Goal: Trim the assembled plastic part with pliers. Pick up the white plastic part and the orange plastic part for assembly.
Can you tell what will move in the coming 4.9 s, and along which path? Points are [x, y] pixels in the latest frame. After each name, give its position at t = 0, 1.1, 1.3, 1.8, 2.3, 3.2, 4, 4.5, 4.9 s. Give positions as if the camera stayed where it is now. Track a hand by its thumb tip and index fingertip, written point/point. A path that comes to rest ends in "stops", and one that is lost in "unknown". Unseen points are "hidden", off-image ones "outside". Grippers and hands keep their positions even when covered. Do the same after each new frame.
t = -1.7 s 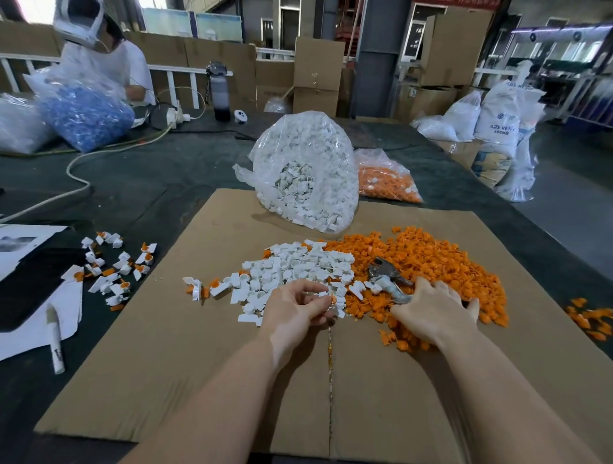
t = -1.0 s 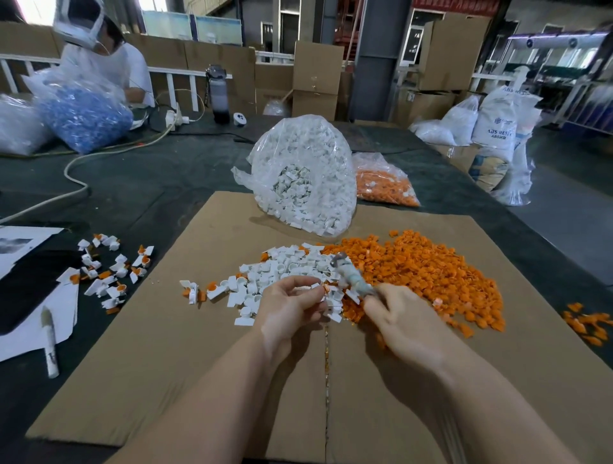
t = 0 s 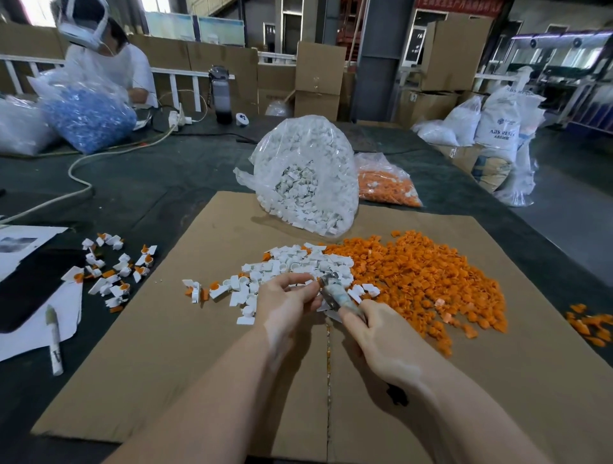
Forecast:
pliers with red and black handles: [351, 306] [401, 296] stops
assembled white and orange plastic part: [319, 281] [326, 310] [329, 312] [247, 287] [211, 282] hidden [213, 293] stops
small orange plastic part: hidden hidden hidden hidden hidden hidden [350, 310] [341, 309] [336, 311]
left hand: [315, 284]/[314, 277] [333, 325]/[336, 298] [338, 320]/[340, 299] [253, 281]/[260, 274] [206, 286]/[208, 269] [252, 259]/[251, 248] [333, 307]/[334, 309] [325, 308]/[324, 305] [326, 308]/[325, 305]
right hand: [336, 300]/[356, 325] [332, 317]/[333, 317] [337, 319]/[338, 321] [342, 311]/[340, 314] [340, 313]/[340, 317] [354, 325]/[360, 319] [351, 312]/[351, 313] [342, 311]/[345, 315] [341, 309]/[342, 318]

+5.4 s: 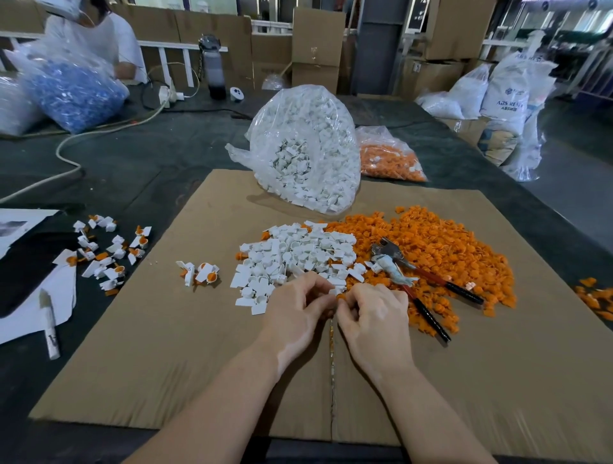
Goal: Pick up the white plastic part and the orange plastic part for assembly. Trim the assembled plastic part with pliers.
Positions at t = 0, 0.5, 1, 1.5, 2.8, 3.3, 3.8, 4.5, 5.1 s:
pliers with red and black handles: [405, 273] [405, 273] [405, 273] [404, 272] [358, 291] [355, 296] [410, 279] stops
small white plastic part: [333, 295] [328, 287] [331, 281] [328, 274] [314, 264] [314, 266] [327, 274] [331, 291] [319, 284]
small orange plastic part: [338, 297] [332, 292] [335, 289] [335, 278] [319, 272] [320, 273] [330, 284] [334, 297] [323, 282]
left hand: [333, 295]/[335, 292] [322, 286]/[325, 283] [331, 286]/[327, 280] [334, 276]/[328, 274] [318, 267]/[316, 263] [316, 269]/[315, 266] [323, 272]/[330, 263] [342, 301]/[342, 276] [328, 282]/[332, 272]
right hand: [343, 306]/[354, 318] [329, 299]/[333, 283] [339, 292]/[343, 273] [394, 283]/[428, 271] [354, 311]/[369, 316] [349, 308]/[365, 310] [392, 282]/[422, 270] [341, 299]/[339, 295] [345, 289]/[347, 293]

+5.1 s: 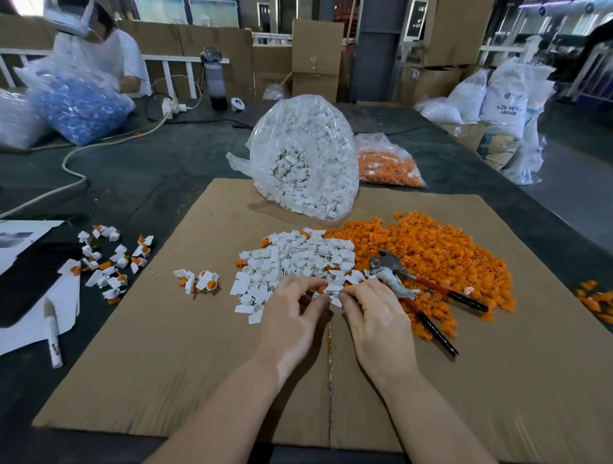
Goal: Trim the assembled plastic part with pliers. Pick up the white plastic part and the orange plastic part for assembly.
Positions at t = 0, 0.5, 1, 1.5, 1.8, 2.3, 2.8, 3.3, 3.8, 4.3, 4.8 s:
small white plastic part: [317, 291] [205, 274] [217, 287] stops
small orange plastic part: [321, 289] [267, 284] [218, 279] stops
small white plastic part: hidden hidden [262, 303] [320, 302] [331, 297] [333, 299] [332, 300] [322, 296] [324, 296] [329, 302] [323, 306]
small orange plastic part: hidden hidden hidden hidden hidden [347, 288] [346, 292] [341, 295] [334, 300] [335, 308] [330, 303]
left hand: [326, 289]/[331, 279] [213, 284]/[216, 275] [271, 299]/[263, 293] [329, 302]/[324, 294] [340, 295]/[337, 287] [340, 298]/[340, 288] [337, 303]/[335, 295] [326, 298]/[327, 279] [328, 298]/[323, 279] [329, 305]/[327, 290] [320, 299]/[319, 288]
right hand: [344, 296]/[345, 299] [344, 300]/[346, 305] [369, 310]/[377, 297] [364, 310]/[368, 302] [358, 315]/[354, 299] [346, 292]/[349, 290] [352, 295]/[348, 291] [349, 297]/[340, 287] [340, 304]/[339, 301] [339, 315]/[341, 315] [340, 300]/[338, 292]

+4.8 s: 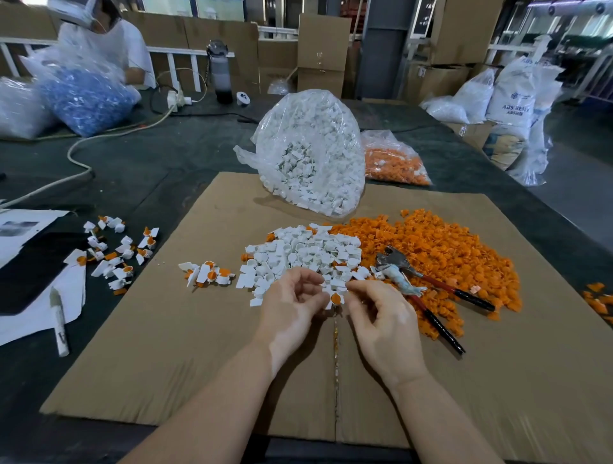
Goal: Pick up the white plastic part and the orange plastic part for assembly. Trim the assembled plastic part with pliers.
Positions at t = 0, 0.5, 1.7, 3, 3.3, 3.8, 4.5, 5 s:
pliers with red and black handles: [411, 281] [411, 281] [405, 277] [359, 301] [359, 302] [400, 278] [410, 280] [410, 280]
small white plastic part: [329, 301] [330, 297] [331, 276] [318, 269] [319, 270] [325, 284] [334, 293] [341, 289]
small orange plastic part: [336, 298] [336, 299] [336, 280] [324, 276] [325, 277] [330, 282] [334, 302] [340, 298]
left hand: [327, 294]/[325, 283] [327, 297]/[325, 283] [336, 280]/[324, 269] [322, 277]/[311, 265] [321, 275]/[310, 263] [322, 280]/[322, 270] [327, 298]/[336, 280] [348, 302]/[347, 290]
right hand: [346, 296]/[345, 288] [335, 304]/[335, 290] [395, 276]/[413, 276] [350, 306]/[367, 316] [345, 307]/[365, 317] [383, 285]/[407, 270] [343, 305]/[340, 303] [346, 302]/[342, 299]

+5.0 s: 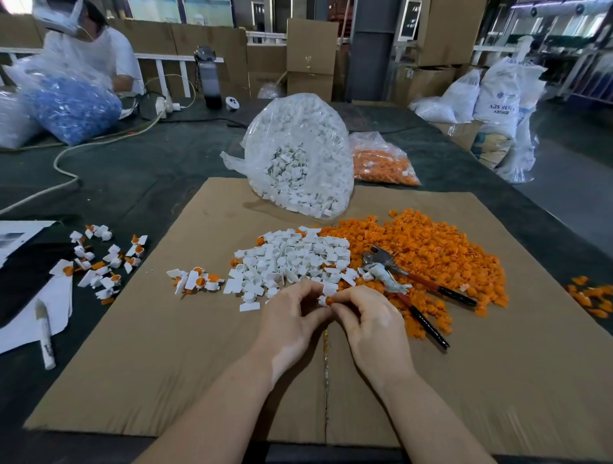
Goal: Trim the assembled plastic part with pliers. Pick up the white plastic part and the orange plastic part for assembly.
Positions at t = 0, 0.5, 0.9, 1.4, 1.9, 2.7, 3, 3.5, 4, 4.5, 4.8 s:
small white plastic part: [329, 291] [326, 295] [325, 300] [327, 296] [296, 296] [243, 299] [224, 300] stops
small orange plastic part: [329, 300] [326, 302] [327, 305] [328, 304] [301, 293] [242, 304] [222, 309] stops
small white plastic part: hidden hidden hidden hidden hidden [249, 295] [293, 289] [331, 287] [330, 290] [332, 294] [332, 299]
small orange plastic part: hidden hidden hidden hidden hidden hidden hidden [346, 292] [342, 292] [338, 299] [336, 303]
left hand: [337, 304]/[335, 291] [332, 307]/[334, 285] [334, 311]/[337, 290] [334, 310]/[334, 290] [306, 292]/[310, 286] [250, 294]/[244, 289] [295, 286]/[298, 280] [332, 287]/[336, 279] [327, 293]/[332, 287] [330, 299]/[334, 299] [330, 303]/[332, 304]
right hand: [336, 304]/[331, 301] [345, 300]/[341, 292] [334, 305]/[328, 302] [348, 300]/[335, 289] [340, 301]/[335, 299] [372, 301]/[370, 293] [354, 310]/[358, 301] [344, 301]/[353, 294] [350, 293]/[344, 287] [341, 301]/[342, 298] [338, 306]/[341, 309]

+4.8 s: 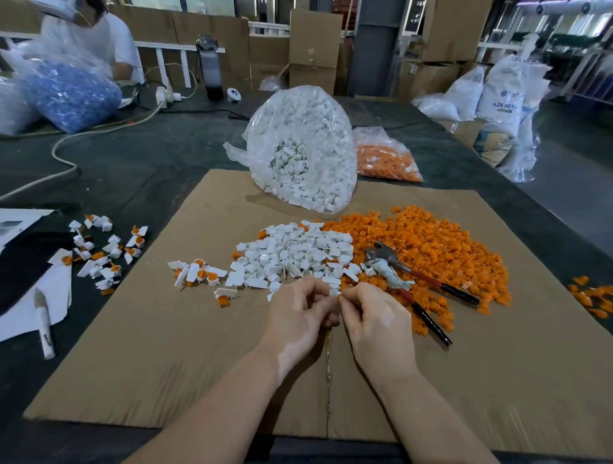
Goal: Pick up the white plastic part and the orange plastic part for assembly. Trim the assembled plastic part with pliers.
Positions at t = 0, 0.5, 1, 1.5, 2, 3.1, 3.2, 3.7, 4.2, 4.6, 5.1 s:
pliers with red and black handles: [399, 276] [399, 276] [399, 276] [399, 276] [400, 277] [349, 291] [350, 293] [348, 292] [354, 294] [409, 269] [407, 268]
small white plastic part: [335, 294] [329, 285] [328, 287] [329, 284] [324, 274] [310, 265] [310, 266] [307, 265] [308, 266] [322, 273] [331, 283]
small orange plastic part: [339, 298] [334, 291] [334, 291] [336, 290] [331, 279] [316, 271] [316, 272] [314, 272] [315, 273] [324, 281] [332, 293]
left hand: [333, 298]/[335, 299] [325, 286]/[331, 280] [328, 286]/[335, 280] [335, 288]/[335, 280] [327, 278]/[329, 270] [313, 267]/[312, 263] [313, 268]/[312, 264] [312, 267]/[309, 263] [312, 266]/[309, 263] [316, 270]/[324, 259] [326, 289]/[337, 268]
right hand: [341, 301]/[344, 303] [339, 295]/[337, 277] [337, 297]/[333, 283] [336, 298]/[335, 280] [399, 292]/[418, 281] [338, 290]/[360, 311] [337, 292]/[358, 313] [337, 290]/[363, 315] [343, 297]/[364, 311] [397, 276]/[427, 271] [339, 297]/[337, 293]

